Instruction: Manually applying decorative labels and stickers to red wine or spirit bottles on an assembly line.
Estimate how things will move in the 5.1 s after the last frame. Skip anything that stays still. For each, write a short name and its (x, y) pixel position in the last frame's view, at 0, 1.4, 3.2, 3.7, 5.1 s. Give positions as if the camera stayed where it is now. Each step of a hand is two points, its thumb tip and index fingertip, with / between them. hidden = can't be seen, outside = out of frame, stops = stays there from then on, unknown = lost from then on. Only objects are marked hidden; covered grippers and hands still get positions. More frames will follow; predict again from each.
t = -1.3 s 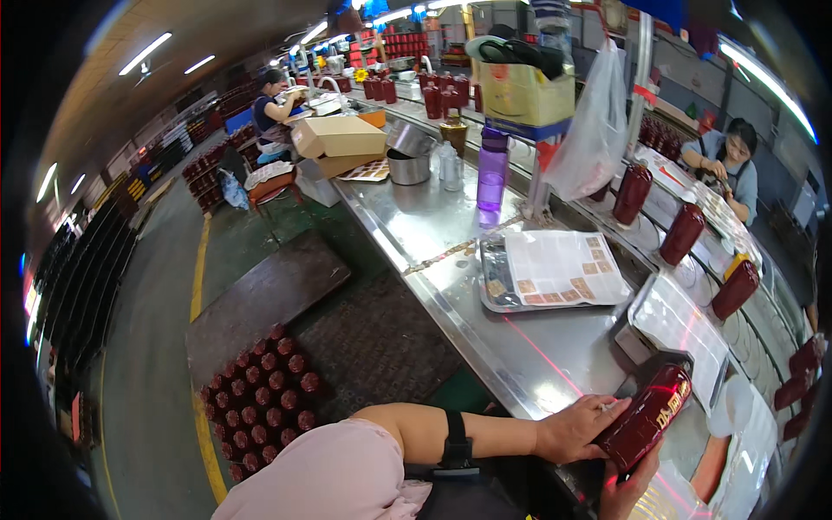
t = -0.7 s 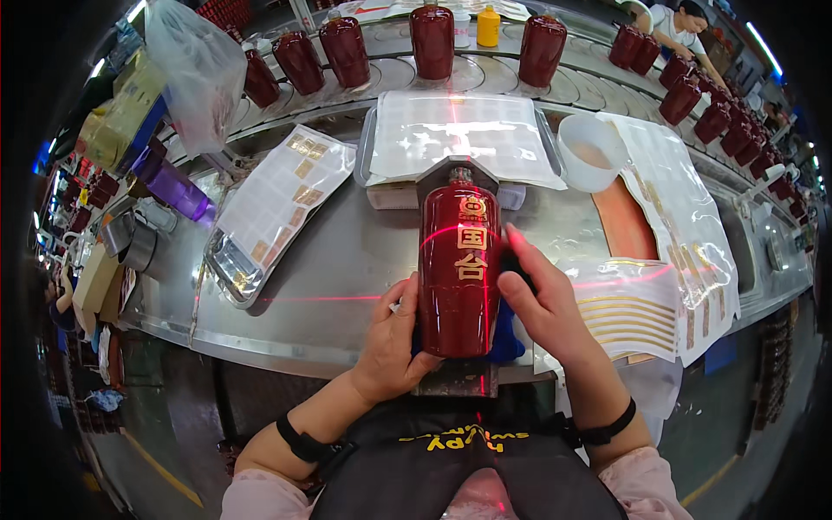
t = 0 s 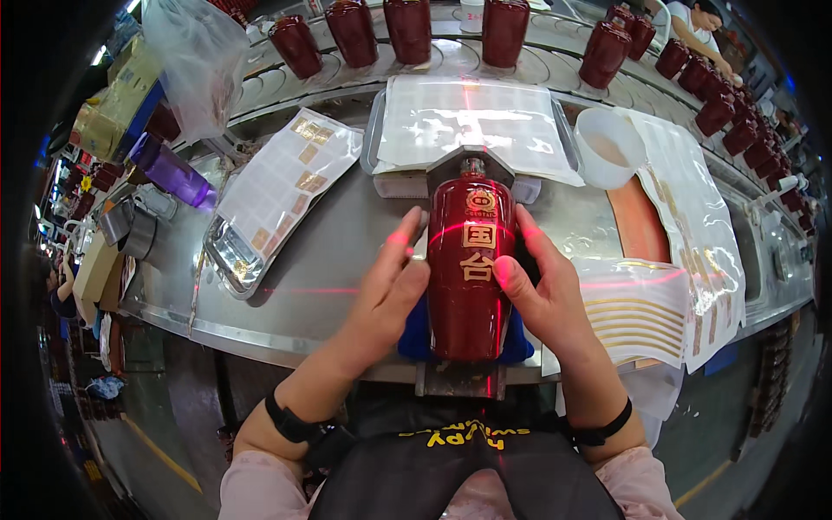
left hand: (437, 284)/(417, 217) (462, 213)/(446, 182) (396, 327)/(398, 252) (447, 320)/(451, 249) (421, 279)/(415, 208)
right hand: (492, 264)/(516, 209) (487, 270)/(487, 212) (496, 390)/(484, 372) (521, 264)/(530, 243) (491, 327)/(486, 314)

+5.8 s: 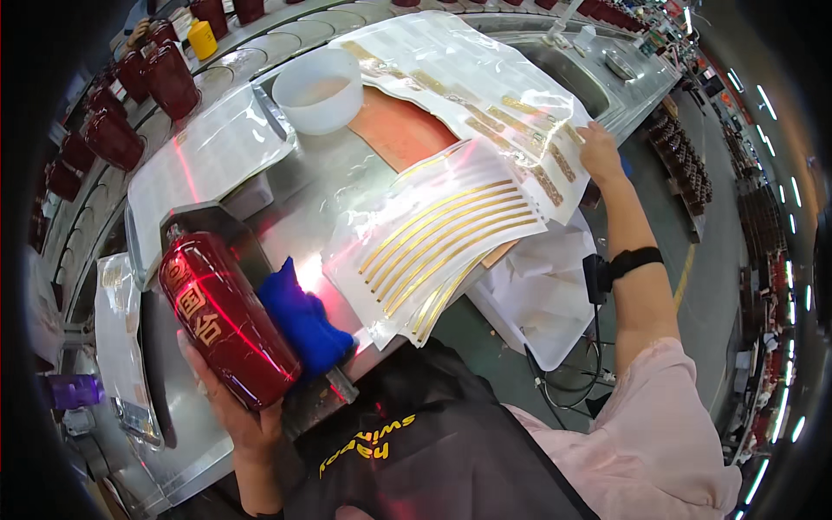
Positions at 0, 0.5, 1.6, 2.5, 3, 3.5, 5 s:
red bottle with gold characters: (226, 316) (222, 323) (230, 349) (221, 350) (225, 320) (230, 309) (218, 329)
gold ornamental label strip: (526, 108) (526, 108) (496, 79) (463, 23) (424, 45) (326, 124) (260, 255)
left hand: (278, 390)/(185, 339) (275, 401)/(175, 347) (192, 394)/(196, 352) (191, 392)/(200, 347) (196, 371)/(220, 313) (298, 376)/(206, 331) (208, 330)/(200, 269)
right hand: (588, 145)/(572, 129) (584, 139)/(568, 122) (517, 60)/(507, 59) outside (499, 61)/(509, 59) (389, 39)/(418, 28) (361, 168)/(397, 154)

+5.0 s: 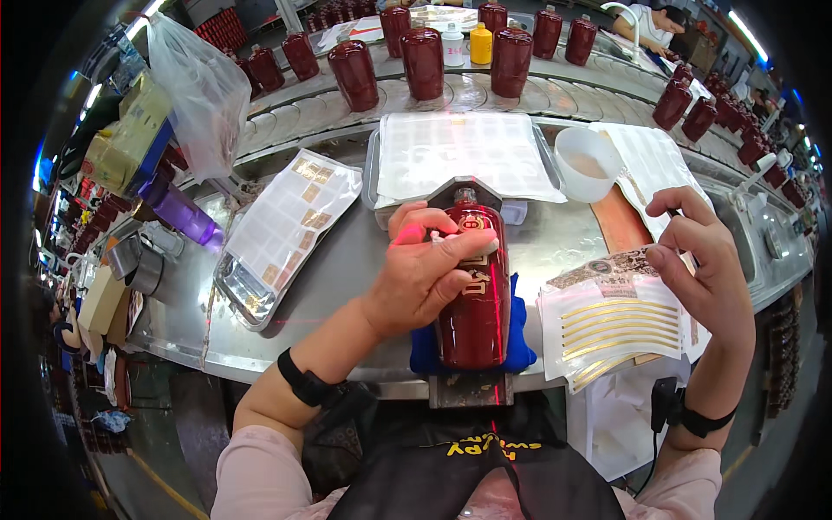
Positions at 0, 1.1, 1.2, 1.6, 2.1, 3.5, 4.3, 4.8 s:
red bottle with gold characters: (471, 286) (471, 286) (469, 284) (468, 275) (493, 277) (473, 282) stops
gold ornamental label strip: (603, 268) (599, 272) (597, 272) (594, 291) (601, 349) (484, 310) stops
left hand: (471, 281)/(485, 236) (485, 319)/(500, 270) (486, 338)/(504, 292) (468, 354)/(445, 289) (486, 354)/(443, 284) (448, 305)/(441, 319) (447, 302)/(437, 315) (450, 304)/(437, 312)
right hand: (653, 256)/(670, 260) (648, 252)/(668, 257) (648, 254)/(669, 258) (645, 274)/(665, 271) (629, 334)/(649, 334) (551, 301)/(562, 316) (511, 303)/(523, 257) (497, 307)/(511, 256)

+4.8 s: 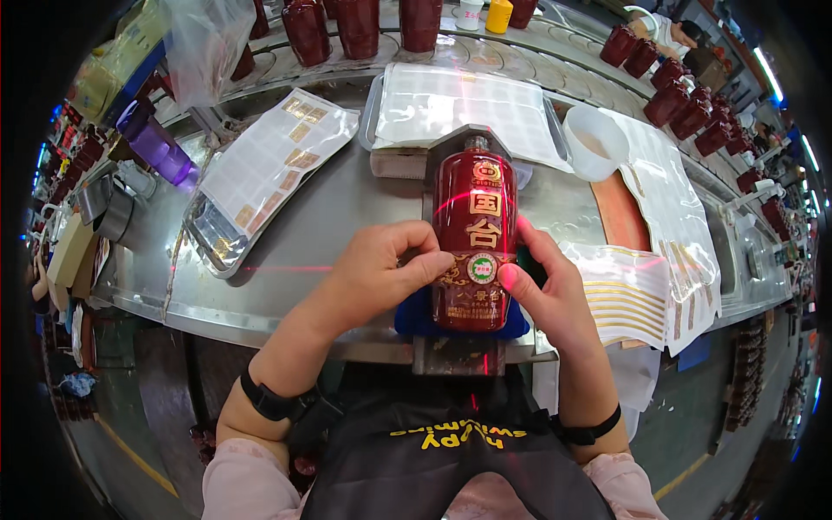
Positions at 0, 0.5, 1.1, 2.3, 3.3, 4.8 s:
green plastic squeegee: (529, 260) (529, 265) (526, 265) (487, 343) (484, 368) hidden
left hand: (447, 263)/(430, 271) (440, 257)/(419, 215) (462, 268)/(431, 212) (459, 264)/(432, 212) (443, 325)/(418, 250) (476, 344)/(430, 263)
right hand: (497, 271)/(513, 221) (502, 268)/(510, 220) (499, 270)/(509, 223) (516, 351)/(508, 334) (506, 359)/(495, 344) (500, 320)/(505, 270)

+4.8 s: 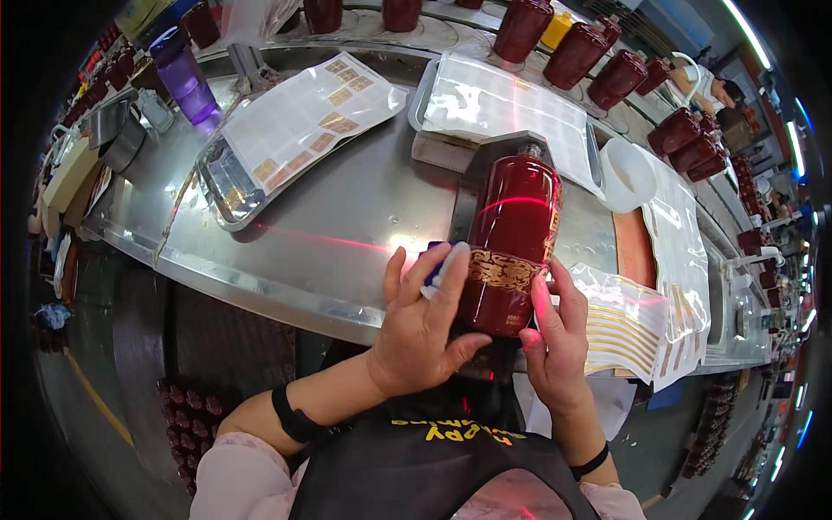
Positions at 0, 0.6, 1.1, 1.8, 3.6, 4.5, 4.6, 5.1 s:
green plastic squeegee: hidden hidden hidden (553, 296) (558, 296) (533, 296) (533, 295) (542, 296)
gold ornamental label strip: (507, 272) (527, 274) (487, 266) (498, 271) hidden (510, 278) (509, 276) (522, 270)
left hand: (490, 347)/(461, 257) (499, 330)/(503, 242) (482, 332)/(472, 231) (482, 328)/(495, 245) (486, 333)/(541, 290) (470, 326)/(514, 266) (469, 326)/(513, 266) (483, 319)/(530, 283)
right hand: (516, 327)/(531, 279) (516, 326)/(532, 277) (514, 330)/(530, 285) (563, 291)/(574, 258) (563, 297)/(564, 285) (547, 279)/(535, 274) (548, 278)/(538, 274) (559, 277)/(549, 276)

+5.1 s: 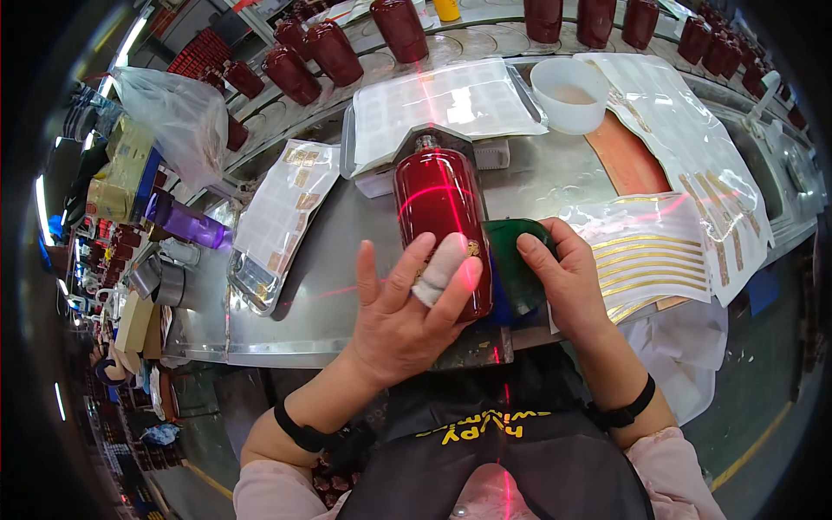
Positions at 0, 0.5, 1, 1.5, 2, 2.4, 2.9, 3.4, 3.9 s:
green plastic squeegee: (516, 263) (506, 280) (515, 260) (527, 230) (472, 338) (508, 190) (494, 262) (477, 331) (476, 345)
gold ornamental label strip: (472, 250) (465, 258) (462, 259) (467, 257) (462, 260) (455, 260) (442, 261) (456, 257) (455, 259)
left hand: (463, 308)/(473, 260) (466, 315)/(436, 257) (462, 312)/(429, 252) (468, 309)/(430, 250) (454, 315)/(407, 252) (457, 313)/(406, 253) (453, 313)/(400, 249) (461, 311)/(395, 244) (468, 312)/(390, 236)
right hand: (522, 237)/(518, 239) (503, 293)/(499, 266) (511, 239)/(514, 230) (518, 237)/(527, 229) (502, 328)/(483, 308) (491, 234)/(487, 207) (514, 329)/(487, 307) (508, 333)/(475, 310) (506, 336)/(468, 315)

